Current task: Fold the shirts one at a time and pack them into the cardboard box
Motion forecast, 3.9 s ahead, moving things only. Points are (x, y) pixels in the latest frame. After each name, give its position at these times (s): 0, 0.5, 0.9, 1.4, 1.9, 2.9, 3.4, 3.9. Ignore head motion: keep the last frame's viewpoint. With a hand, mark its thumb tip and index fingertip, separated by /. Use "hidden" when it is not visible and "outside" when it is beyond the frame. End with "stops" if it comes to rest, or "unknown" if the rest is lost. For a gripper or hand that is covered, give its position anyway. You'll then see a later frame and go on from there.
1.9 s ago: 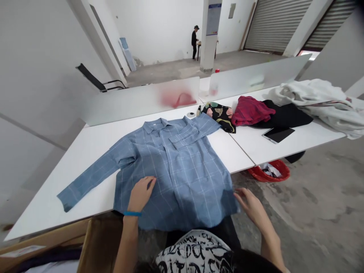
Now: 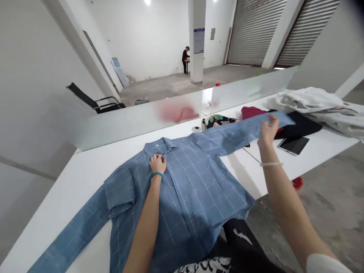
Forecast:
blue checked shirt: (177, 193) (174, 189) (173, 186) (173, 187) (170, 185) (169, 185) (168, 184) (167, 182)
left hand: (166, 157)/(164, 157) (161, 151)/(160, 150) (161, 145)/(160, 146) (164, 148)/(162, 148) (163, 146)/(161, 146) (161, 143)/(160, 145) (161, 143)/(160, 145) unknown
right hand: (247, 122)/(238, 127) (196, 189)/(193, 175) (202, 206)/(196, 192) (187, 215)/(184, 211) (180, 218)/(180, 220) (174, 209)/(179, 211) (175, 207)/(177, 209) (169, 209)/(173, 207)

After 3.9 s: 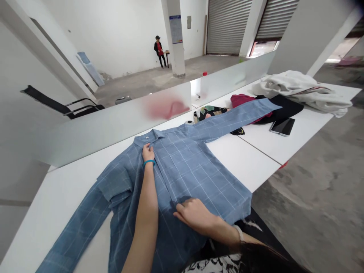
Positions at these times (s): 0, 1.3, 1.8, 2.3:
blue checked shirt: (168, 186) (176, 183) stops
right hand: (175, 215)/(179, 212) (234, 89)/(228, 86) (181, 132)/(181, 134) (200, 144)/(193, 139)

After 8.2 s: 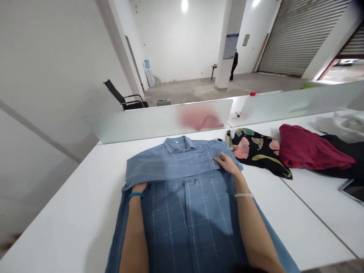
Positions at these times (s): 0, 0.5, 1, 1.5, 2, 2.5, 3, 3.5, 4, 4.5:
blue checked shirt: (187, 199) (186, 196) (188, 197) (188, 195) (188, 195) (188, 195) (188, 195) (188, 195) (181, 190) (184, 195)
right hand: (214, 158)/(217, 158) (218, 157)/(220, 157) (219, 150)/(223, 149) (203, 160)/(203, 154) (196, 164)/(196, 156) (201, 161)/(201, 152) (202, 159)/(203, 151) (200, 151)/(198, 144) (179, 143)/(179, 142) (184, 141)/(186, 134)

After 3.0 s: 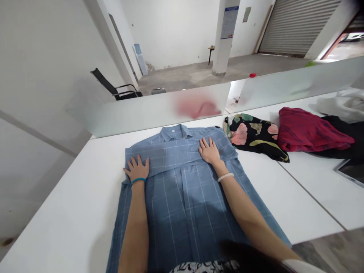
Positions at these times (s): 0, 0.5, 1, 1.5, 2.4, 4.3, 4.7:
blue checked shirt: (187, 187) (187, 187) (179, 180) (183, 184) (183, 184) (190, 194) (179, 170)
left hand: (148, 159)/(139, 156) (148, 156)/(139, 153) (196, 171)/(198, 162) (197, 173)/(199, 163) outside (98, 265)/(113, 253) unknown
right hand: (200, 149)/(201, 140) (197, 141)/(195, 134) (175, 133)/(176, 133) (180, 132)/(182, 124) (300, 269)/(295, 246) (318, 201)/(324, 215) (210, 148)/(210, 145)

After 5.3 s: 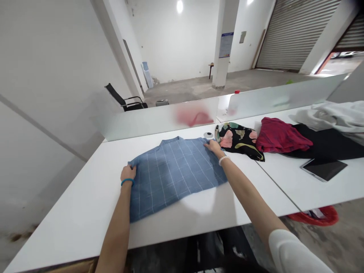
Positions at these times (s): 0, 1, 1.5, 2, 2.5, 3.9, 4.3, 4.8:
blue checked shirt: (173, 173) (174, 172) (176, 176) (179, 194) (180, 194) (180, 191) stops
left hand: (135, 166)/(132, 166) (140, 159)/(136, 155) (160, 205)/(159, 191) (173, 229)/(177, 212) (154, 212)/(152, 198) (155, 161)/(152, 156) (150, 163)/(147, 158) (136, 179)/(127, 173)
right hand: (205, 144)/(209, 143) (205, 145)/(207, 142) (216, 185)/(214, 172) (198, 212)/(196, 196) (219, 193)/(217, 180) (207, 156)/(207, 150) (211, 156)/(211, 150) (218, 155)/(218, 149)

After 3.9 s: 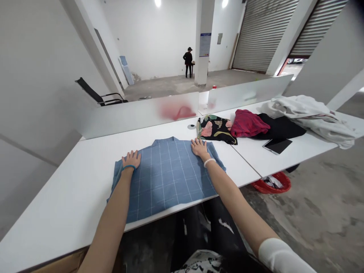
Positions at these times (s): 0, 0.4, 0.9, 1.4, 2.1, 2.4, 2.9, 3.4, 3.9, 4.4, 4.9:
blue checked shirt: (166, 176) (166, 176) (166, 176) (166, 176) (172, 177) (173, 179) (173, 178) (154, 180) (144, 186) (141, 187) (144, 185)
left hand: (142, 154)/(138, 150) (137, 156)/(133, 152) (122, 172)/(112, 168) (198, 206)/(191, 186) (183, 209)/(185, 195) (178, 213)/(180, 199) (176, 205)/(177, 198) (139, 185)/(151, 177) (110, 208)/(103, 202) (113, 208)/(106, 199) (117, 204)/(113, 197)
right hand: (191, 145)/(191, 140) (195, 144)/(194, 140) (200, 143)/(200, 138) (229, 153)/(226, 152) (218, 195)/(215, 206) (220, 194)/(219, 200) (227, 181)/(223, 177) (167, 158)/(172, 146) (110, 255)/(105, 229) (175, 211)/(156, 200) (181, 212)/(170, 197)

